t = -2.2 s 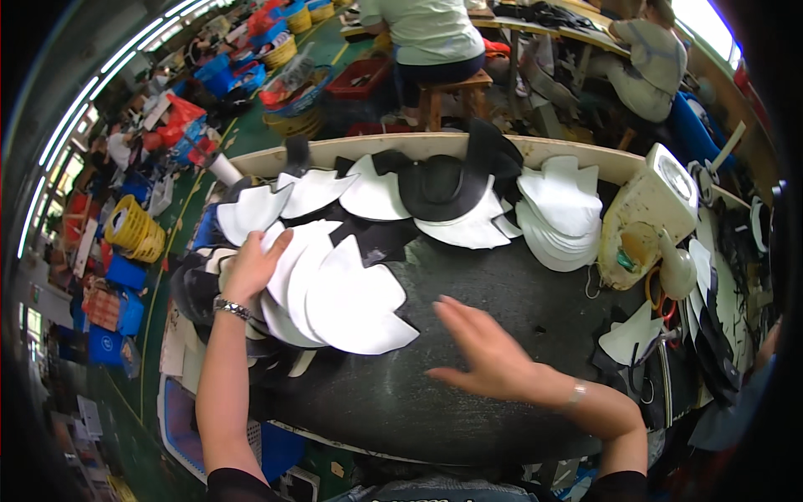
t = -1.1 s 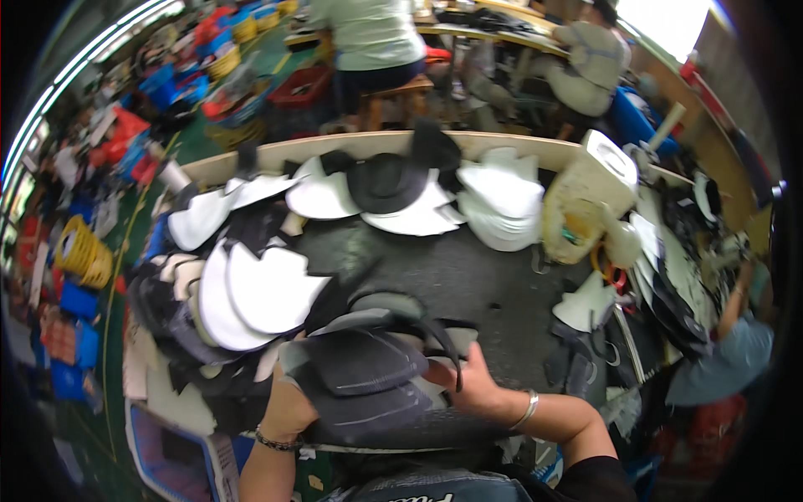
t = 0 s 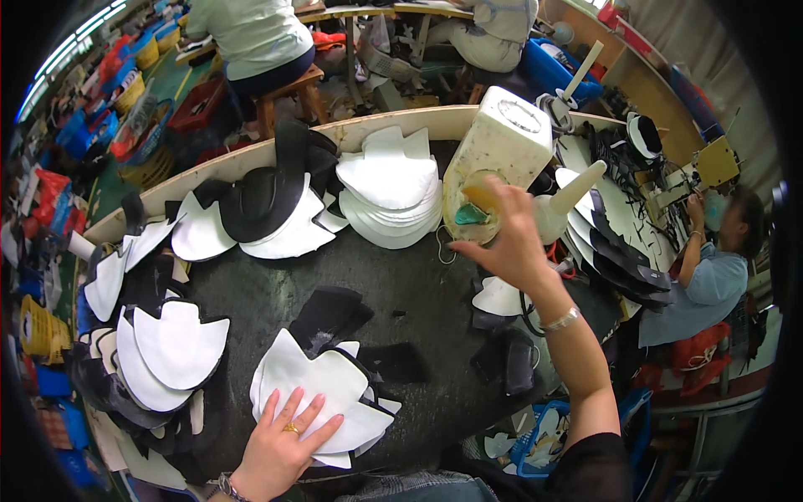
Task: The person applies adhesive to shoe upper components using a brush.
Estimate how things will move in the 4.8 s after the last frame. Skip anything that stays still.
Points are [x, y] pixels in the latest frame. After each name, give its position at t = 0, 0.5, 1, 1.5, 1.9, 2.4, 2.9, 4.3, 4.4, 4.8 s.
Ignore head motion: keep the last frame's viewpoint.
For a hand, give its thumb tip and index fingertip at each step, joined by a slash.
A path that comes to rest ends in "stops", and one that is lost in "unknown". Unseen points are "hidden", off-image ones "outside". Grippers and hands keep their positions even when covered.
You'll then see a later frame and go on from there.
green glue brush: [470, 216] [516, 223] [522, 280] [389, 376] [402, 433] [512, 204] [320, 356] [497, 200] [503, 197] [411, 314]
black shoe upper with white lining: [314, 383] [314, 384] [323, 368] [311, 377] [311, 377] [311, 377] [311, 377] [270, 207] [268, 200] [269, 226]
left hand: [310, 459]/[339, 423] [280, 448]/[307, 431] [290, 432]/[337, 409] [339, 473]/[331, 431] [342, 466]/[336, 432] [303, 446]/[333, 428] [332, 443]/[351, 424] [223, 268]/[260, 229] [238, 271]/[263, 225] [344, 473]/[348, 434]
right hand: [475, 222]/[491, 194] [524, 208]/[522, 197] [546, 253]/[531, 237] [403, 373]/[398, 351] [420, 428]/[402, 420] [508, 201]/[516, 202] [339, 357]/[324, 340] [494, 197]/[496, 189] [499, 196]/[501, 189] [432, 307]/[424, 295]

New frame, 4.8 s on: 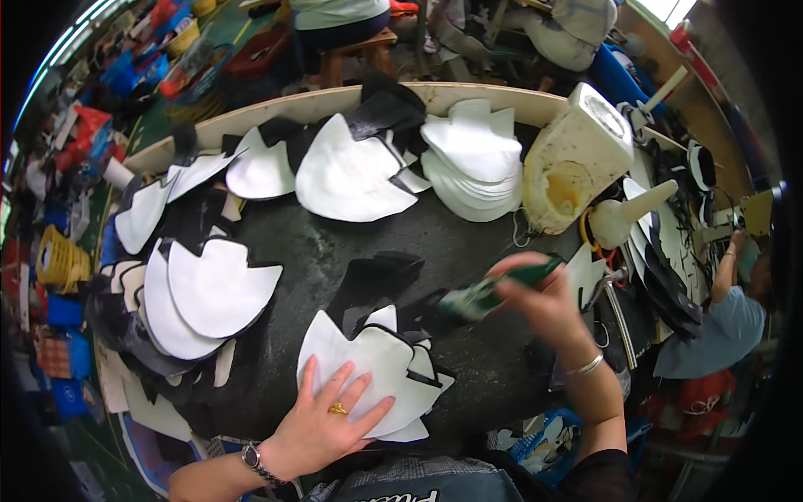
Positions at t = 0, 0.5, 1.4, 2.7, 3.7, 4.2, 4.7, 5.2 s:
green glue brush: [496, 289] [479, 395] [368, 306] [570, 199] [455, 372] [490, 398] [419, 342] [436, 317]
black shoe upper with white lining: [361, 370] [361, 370] [361, 370] [348, 374] [262, 182] stops
left hand: [370, 446]/[386, 406] [364, 443]/[382, 419] [363, 429]/[379, 415] [293, 415]/[339, 418] [350, 430]/[376, 409] [351, 421]/[370, 403] [351, 422]/[371, 412] [351, 422]/[371, 410]
right hand: [504, 286]/[498, 272] [501, 393]/[465, 396] [399, 309]/[354, 307] [570, 199]/[569, 187] [456, 379]/[443, 365] [485, 408]/[470, 395] [442, 344]/[413, 349] [457, 322]/[431, 329]

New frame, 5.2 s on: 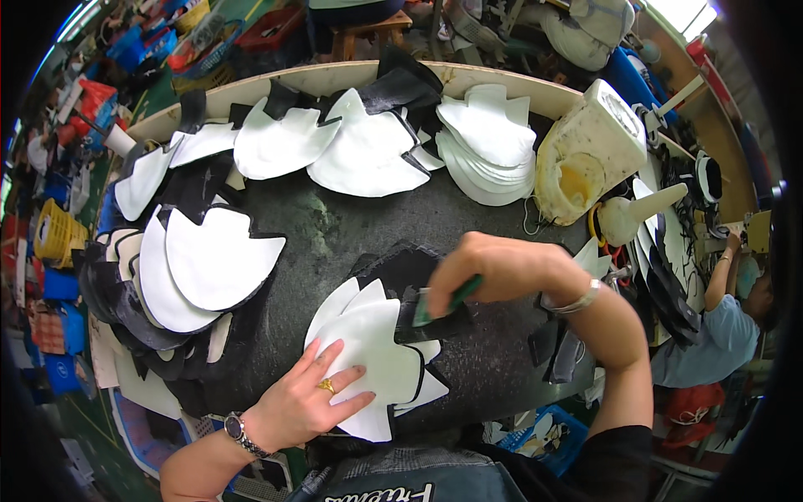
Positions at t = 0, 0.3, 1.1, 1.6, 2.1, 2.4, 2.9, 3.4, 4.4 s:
green glue brush: [442, 299] [461, 331] [610, 189] [594, 225] [469, 385] [492, 300] [478, 286] [492, 272] [526, 277]
black shoe upper with white lining: [368, 364] [368, 364] [255, 275] [304, 125] [304, 125] [304, 125] [304, 125] [304, 125] hidden
black shoe upper with white lining: hidden hidden [382, 349] [382, 349] [382, 349] [382, 349] [351, 343] [349, 346] [327, 148]
left hand: [347, 405]/[368, 394] [344, 405]/[364, 395] [241, 299]/[228, 260] [346, 363]/[361, 315] [367, 411]/[373, 388] [357, 399]/[375, 386] [326, 392]/[340, 383] [320, 384]/[338, 380] [346, 417]/[369, 381]
right hand: [462, 305]/[436, 311] [481, 332]/[446, 340] [602, 184]/[604, 176] [599, 214]/[592, 212] [475, 386]/[457, 379] [497, 309]/[487, 297] [489, 286]/[457, 295] [499, 275]/[474, 278] [526, 277]/[523, 262]

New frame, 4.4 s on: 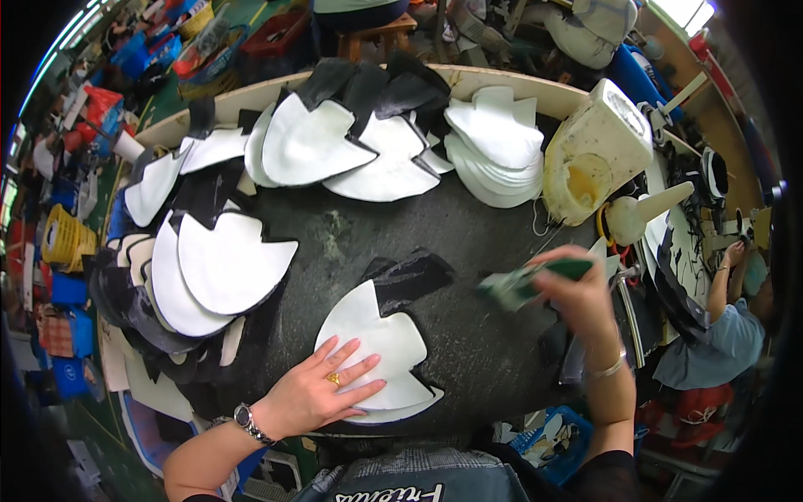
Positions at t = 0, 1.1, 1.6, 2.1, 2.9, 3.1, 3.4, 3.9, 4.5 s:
green glue brush: [537, 279] [476, 264] [515, 249] [603, 192] [450, 386] [468, 364] [375, 334] [398, 300] [599, 188]
black shoe upper with white lining: [373, 345] [373, 345] [357, 354] [295, 124] [275, 168] stops
black shoe upper with white lining: [414, 404] [414, 404] [414, 404] [414, 404] [414, 404] [414, 404] [414, 404] [414, 404] [361, 349]
left hand: [360, 416]/[383, 381] [348, 398]/[355, 389] [324, 389]/[349, 387] [263, 172]/[252, 130] [365, 423]/[369, 395] [365, 415]/[382, 391] [369, 416]/[394, 395] [373, 417]/[389, 394] [290, 380]/[333, 364]
right hand: [538, 279]/[534, 264] [486, 270]/[457, 275] [532, 250]/[519, 242] [602, 187]/[604, 179] [470, 383]/[436, 378] [467, 377]/[445, 368] [393, 334]/[376, 314] [406, 307]/[394, 289] [598, 188]/[598, 184]

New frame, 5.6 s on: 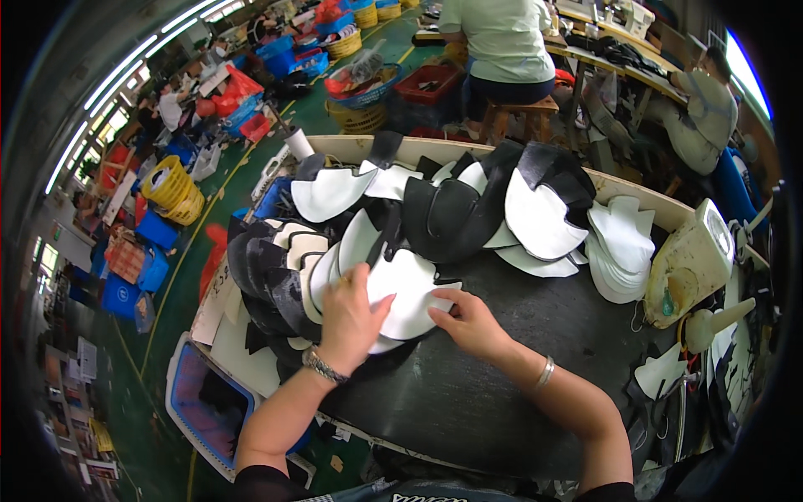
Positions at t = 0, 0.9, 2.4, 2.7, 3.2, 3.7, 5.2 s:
green glue brush: [668, 305] [668, 305] [668, 305] [689, 286] [664, 339] [527, 370] [585, 300]
stack of black and white shoe uppers: [395, 291] [371, 317] [498, 416] [511, 408] stops
left hand: [394, 300]/[366, 269] [336, 339]/[330, 311] [467, 384]/[470, 316] [448, 450]/[478, 396] [435, 435]/[463, 429] [435, 441]/[458, 435] [446, 446]/[457, 435]
right hand: [429, 314]/[431, 298] [424, 345]/[458, 285] [646, 337]/[669, 307] [684, 291]/[688, 285] [670, 342]/[673, 327] [539, 394]/[523, 379] [584, 306]/[586, 289]

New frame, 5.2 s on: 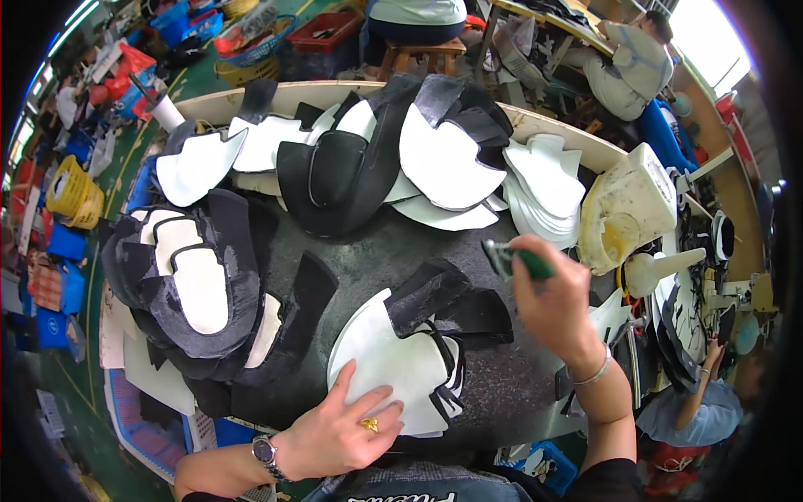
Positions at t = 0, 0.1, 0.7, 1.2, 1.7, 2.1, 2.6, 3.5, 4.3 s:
green glue brush: [517, 261] [477, 281] [621, 258] [640, 260] [463, 348] [513, 329] [518, 272] [556, 272] [636, 291]
black shoe upper with white lining: [389, 360] [389, 360] [268, 316] [229, 301] stops
black shoe upper with white lining: hidden hidden [387, 360] [387, 360] [387, 360] [387, 360] [387, 360] [380, 358] [133, 251]
left hand: [382, 439]/[390, 424] [378, 441]/[387, 427] [247, 398]/[272, 389] [375, 442]/[393, 398] [378, 442]/[396, 404] [372, 422]/[396, 405] [375, 425]/[382, 417] [363, 418]/[380, 413] [146, 312]/[141, 253]
right hand: [514, 264]/[515, 245] [469, 283]/[469, 263] [627, 271]/[615, 254] [643, 254]/[639, 246] [480, 365]/[458, 357] [519, 336]/[505, 333] [528, 281]/[503, 287] [575, 277]/[565, 272] [644, 285]/[640, 281]

